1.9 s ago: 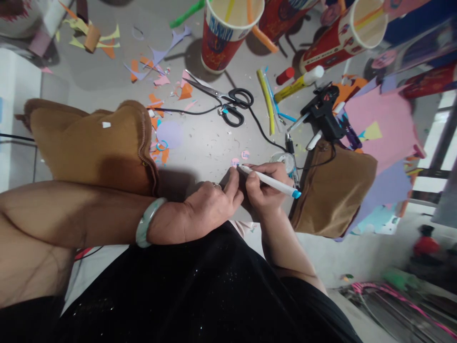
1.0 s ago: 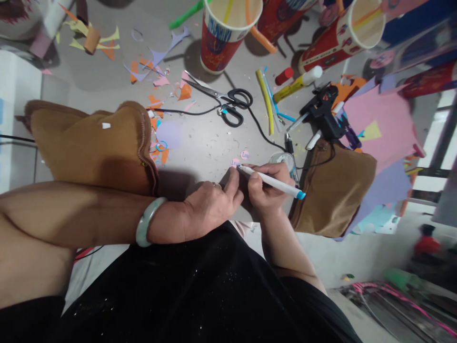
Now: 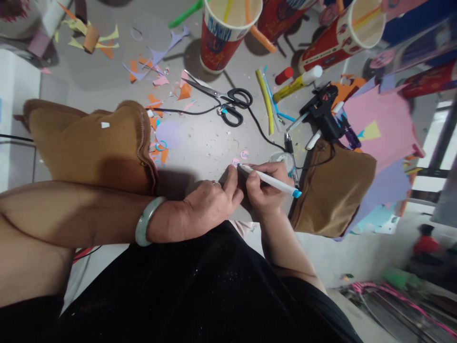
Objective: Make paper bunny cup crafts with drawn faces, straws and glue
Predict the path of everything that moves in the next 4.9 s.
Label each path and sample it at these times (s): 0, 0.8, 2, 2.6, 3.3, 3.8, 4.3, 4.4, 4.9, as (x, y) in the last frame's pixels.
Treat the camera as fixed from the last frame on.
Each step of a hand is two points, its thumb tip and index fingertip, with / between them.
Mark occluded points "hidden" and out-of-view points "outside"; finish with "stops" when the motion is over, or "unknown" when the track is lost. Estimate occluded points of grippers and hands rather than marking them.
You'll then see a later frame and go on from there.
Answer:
white marker with blue end: (271, 180) (271, 181) (272, 178) (307, 190) (271, 175) (280, 174) (281, 176) (282, 176) (285, 181)
small pink paper circle: (235, 162) (236, 162) (235, 161) (230, 154) stops
left hand: (225, 192)/(241, 177) (225, 192)/(238, 180) (225, 192)/(234, 181) (219, 190)/(234, 175) (228, 192)/(240, 179) (228, 193)/(239, 179) (227, 194)/(238, 179) (227, 191)/(240, 178) (226, 188)/(232, 173)
right hand: (251, 169)/(251, 170) (249, 171)/(251, 172) (253, 169)/(252, 171) (285, 175)/(291, 171) (259, 169)/(255, 153) (263, 169)/(264, 153) (269, 170)/(267, 156) (269, 169)/(270, 153) (270, 170)/(263, 162)

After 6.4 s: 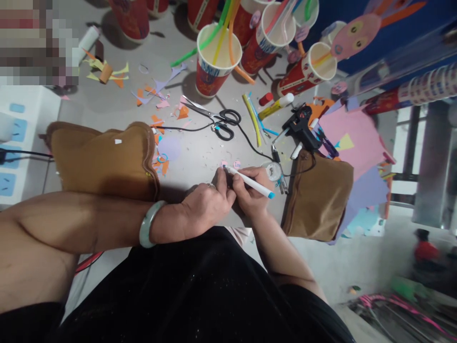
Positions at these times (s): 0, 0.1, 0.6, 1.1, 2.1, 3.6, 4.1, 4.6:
white marker with blue end: (251, 182) (250, 182) (249, 181) (249, 182) (251, 182) hidden (264, 177) (270, 181)
left hand: (223, 193)/(232, 177) (223, 194)/(231, 178) (223, 193)/(233, 178) (222, 193)/(229, 177) (222, 193)/(229, 179) (226, 197)/(230, 191) (227, 199)/(228, 186) (226, 200)/(232, 184)

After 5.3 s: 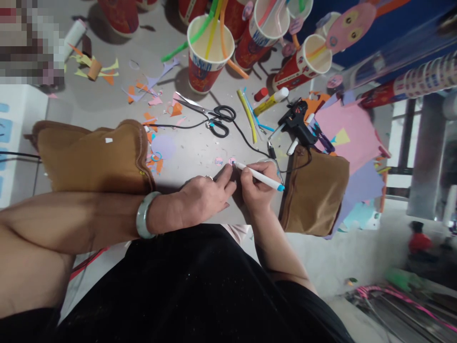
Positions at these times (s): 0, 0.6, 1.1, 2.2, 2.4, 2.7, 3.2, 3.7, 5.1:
white marker with blue end: (260, 176) (261, 176) hidden hidden (277, 141) stops
yellow glue stick: (271, 101) (271, 101) (271, 101) (271, 101) (278, 104) (291, 110) (236, 159) (225, 155) (278, 159)
small pink paper circle: (232, 161) (233, 161) (233, 160) (231, 164) (231, 164) (231, 164) hidden hidden (244, 157)
left hand: (224, 200)/(231, 180) (223, 199)/(232, 180) (226, 201)/(228, 185) (220, 153)/(225, 143) (223, 158)/(229, 154) (216, 152)/(222, 149) (210, 147)/(213, 148) (206, 147)/(214, 145) (240, 154)/(244, 155)

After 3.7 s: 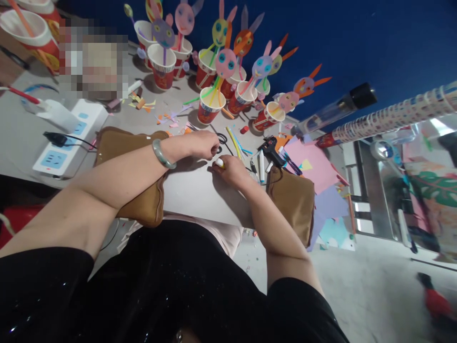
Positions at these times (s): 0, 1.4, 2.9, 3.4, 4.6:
yellow glue stick: (219, 164) (250, 157) (226, 166) (250, 151) (242, 159)
left hand: (207, 156)/(212, 157) (229, 158)/(232, 160) (208, 156)/(215, 152) (220, 183)/(224, 167) (221, 189)/(223, 164)
right hand: (214, 167)/(215, 169) (232, 157)/(236, 159) (225, 165)/(223, 162) (243, 158)/(241, 147) (237, 163)/(236, 160)

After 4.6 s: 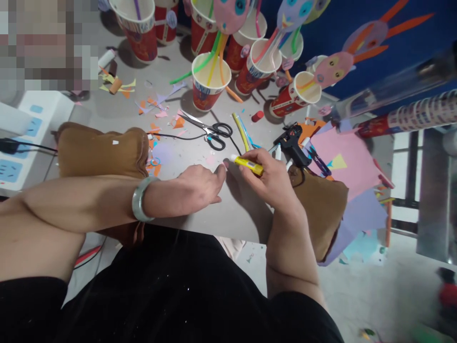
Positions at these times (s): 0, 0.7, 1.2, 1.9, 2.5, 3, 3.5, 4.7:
left hand: (220, 198)/(225, 165) (221, 215)/(227, 187) (220, 215)/(226, 184) (220, 216)/(224, 185) (220, 217)/(225, 185) (221, 216)/(226, 183) (221, 216)/(224, 184) (219, 216)/(221, 187)
right hand: (241, 166)/(241, 161) (237, 164)/(237, 157) (233, 165)/(237, 161) (238, 162)/(241, 156) (234, 163)/(238, 156) stops

